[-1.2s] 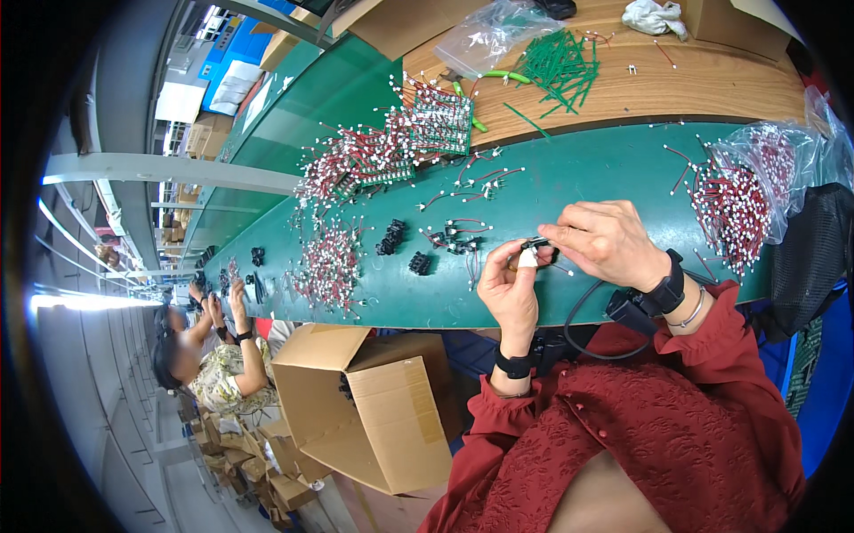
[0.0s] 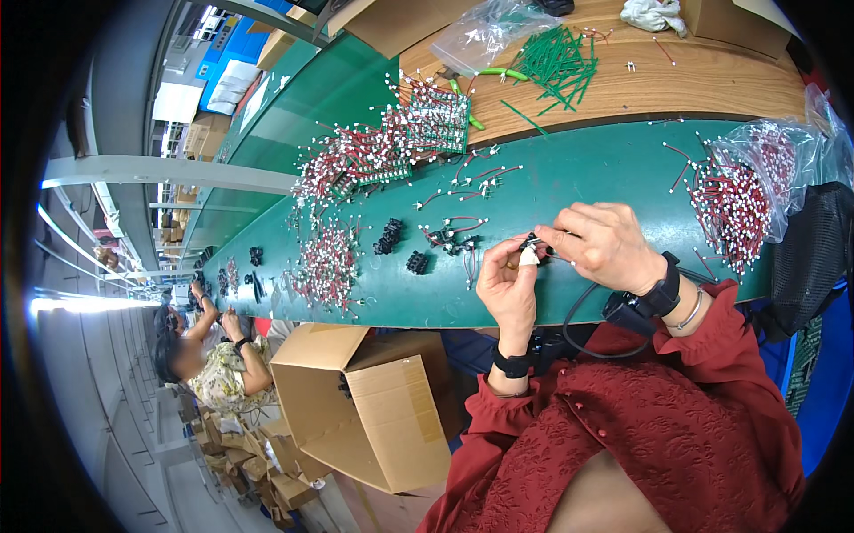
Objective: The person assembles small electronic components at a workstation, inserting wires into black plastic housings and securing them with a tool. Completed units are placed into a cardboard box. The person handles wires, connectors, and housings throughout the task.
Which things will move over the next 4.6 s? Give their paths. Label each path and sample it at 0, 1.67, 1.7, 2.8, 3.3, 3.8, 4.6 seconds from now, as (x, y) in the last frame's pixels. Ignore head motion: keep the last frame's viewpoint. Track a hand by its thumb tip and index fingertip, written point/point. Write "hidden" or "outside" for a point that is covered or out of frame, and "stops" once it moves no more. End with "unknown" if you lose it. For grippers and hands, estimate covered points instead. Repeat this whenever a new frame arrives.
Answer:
black plastic housing with red wire: (532, 244) (540, 256) (540, 256) (535, 260) stops
left hand: (529, 256)/(515, 241) (534, 264)/(527, 252) (534, 264)/(527, 253) (522, 266)/(519, 256) (526, 277)/(527, 258) stops
right hand: (561, 246)/(549, 232) (562, 253)/(553, 243) (562, 255)/(552, 243) (559, 260)/(543, 243) (560, 271)/(545, 253) (558, 261)/(546, 259) (553, 267)/(543, 252)

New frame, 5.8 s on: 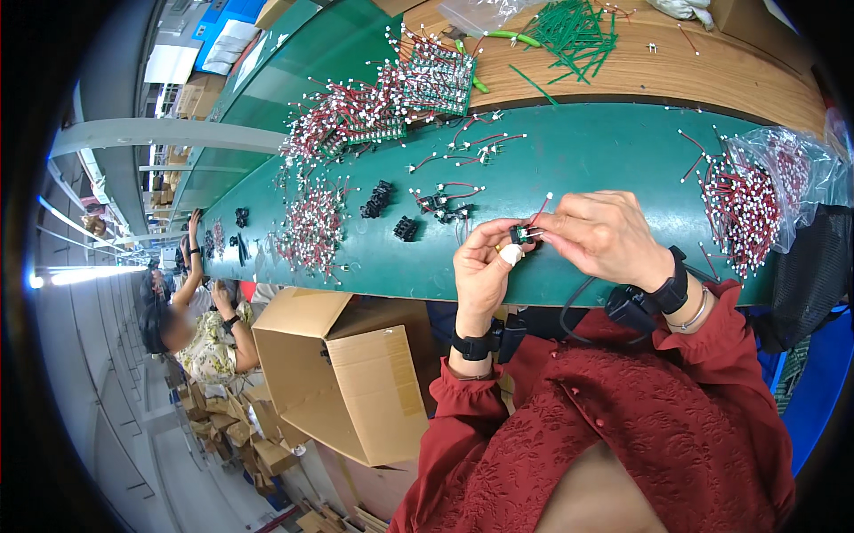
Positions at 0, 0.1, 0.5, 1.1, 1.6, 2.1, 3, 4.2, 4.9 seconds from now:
black plastic housing with red wire: (519, 236) (517, 236) (522, 243) (522, 246) (530, 252) (465, 263) hidden hidden hidden
bunch of wired black housings: (444, 208) (444, 208) (444, 208) (444, 208) (444, 208) (444, 208) (460, 214) hidden (307, 65)
thin metal tool: (536, 232) (536, 233) (535, 242) (537, 243) (541, 227) (546, 209) (536, 227) (545, 223) (553, 220)
left hand: (515, 249)/(511, 221) (514, 250)/(513, 221) (515, 252)/(513, 225) (520, 261)/(507, 229) (524, 264)/(517, 238) (458, 270)/(458, 234) (487, 223)/(449, 199) unknown
right hand: (551, 239)/(545, 225) (552, 239)/(546, 225) (549, 246)/(547, 236) (554, 248)/(541, 235) (557, 256)/(556, 249) (557, 219)/(552, 207) (548, 233)/(546, 224) (555, 230)/(550, 222) (560, 229)/(556, 221)

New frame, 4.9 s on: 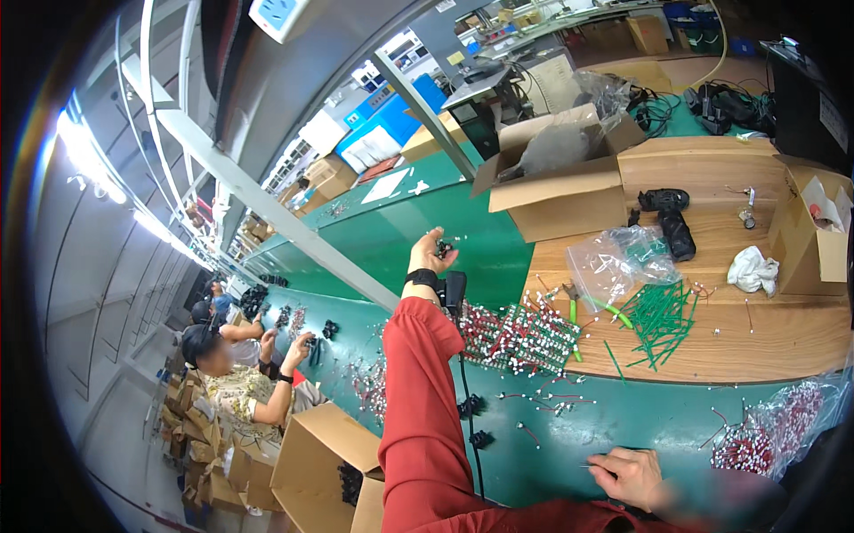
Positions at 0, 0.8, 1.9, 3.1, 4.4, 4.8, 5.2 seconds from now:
bunch of wired black housings: (443, 248) hidden (418, 334) stops
thin metal tool: (591, 464) hidden (594, 448) (583, 460) (597, 426) (556, 416) (566, 426)
small bunch of black housings: (482, 438) hidden hidden hidden (547, 451) (517, 447) (521, 446)
left hand: (435, 223)/(438, 233) (519, 512)/(560, 521) (499, 434)/(485, 404) (553, 405)/(572, 379) (553, 442)/(560, 429) (509, 441)/(516, 427) (536, 436)/(538, 421)
right hand: (594, 471)/(593, 464) (600, 464)/(599, 459) (588, 452)/(591, 441) (583, 466)/(586, 458) (597, 430)/(589, 417) (553, 427)/(564, 416) (558, 430)/(563, 425)

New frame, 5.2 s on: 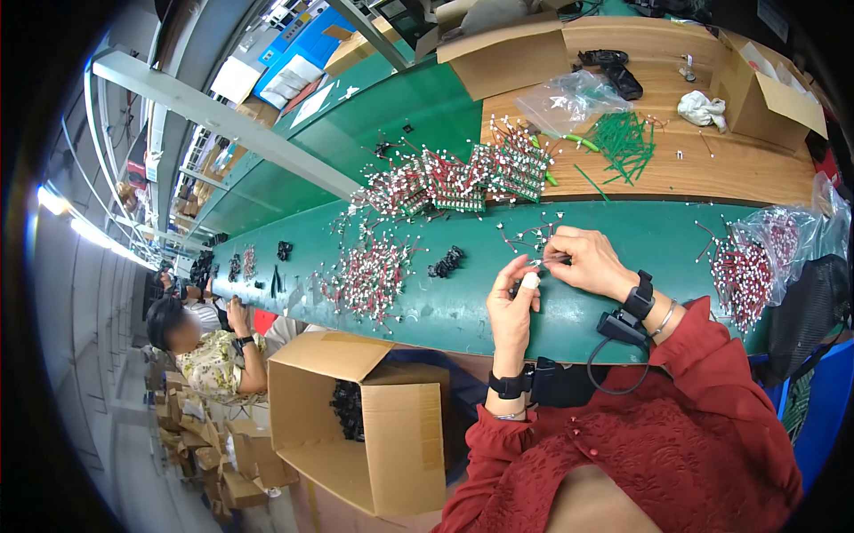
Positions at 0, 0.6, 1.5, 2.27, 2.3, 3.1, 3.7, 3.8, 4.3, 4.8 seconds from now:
small bunch of black housings: (520, 286) (529, 292) (511, 301) (539, 296) (539, 297) (541, 287) stops
red wire with white connector: (544, 263) (539, 268) (567, 303) hidden hidden hidden hidden hidden hidden hidden
left hand: (531, 277)/(527, 262) (523, 274)/(522, 262) (503, 277)/(508, 276) (535, 274)/(540, 272) (535, 274)/(539, 272) (549, 295)/(540, 270) (524, 287)/(525, 259) (527, 288)/(519, 261) (535, 293)/(522, 267) (535, 291)/(525, 268)
right hand: (553, 263)/(555, 259) (542, 273)/(535, 262) (566, 285)/(553, 271) (546, 271)/(538, 261) (547, 272)/(539, 262) (550, 259)/(548, 257) (543, 266)/(544, 266) (543, 267)/(544, 265) (543, 274)/(543, 270) (542, 276)/(544, 274)

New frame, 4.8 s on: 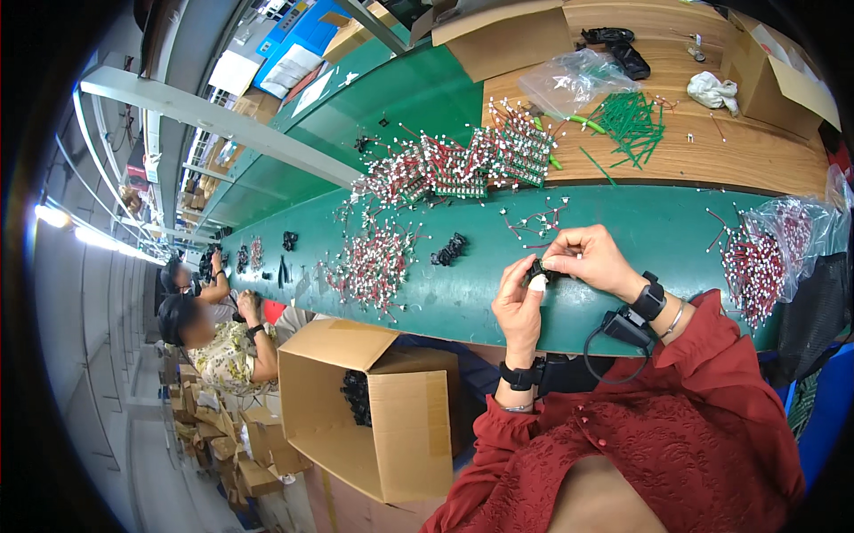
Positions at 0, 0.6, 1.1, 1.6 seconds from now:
thin metal tool: (571, 253) (567, 260) (567, 261) (532, 247)
red wire with small circuit board: (536, 248) (535, 249) (552, 276) (563, 282)
left hand: (540, 279)/(529, 255) (536, 270)/(538, 257) (528, 267)/(528, 251) (532, 273)/(533, 261)
right hand: (546, 264)/(549, 262) (556, 267)/(550, 260) (564, 270)/(551, 255) (558, 262)/(548, 252)

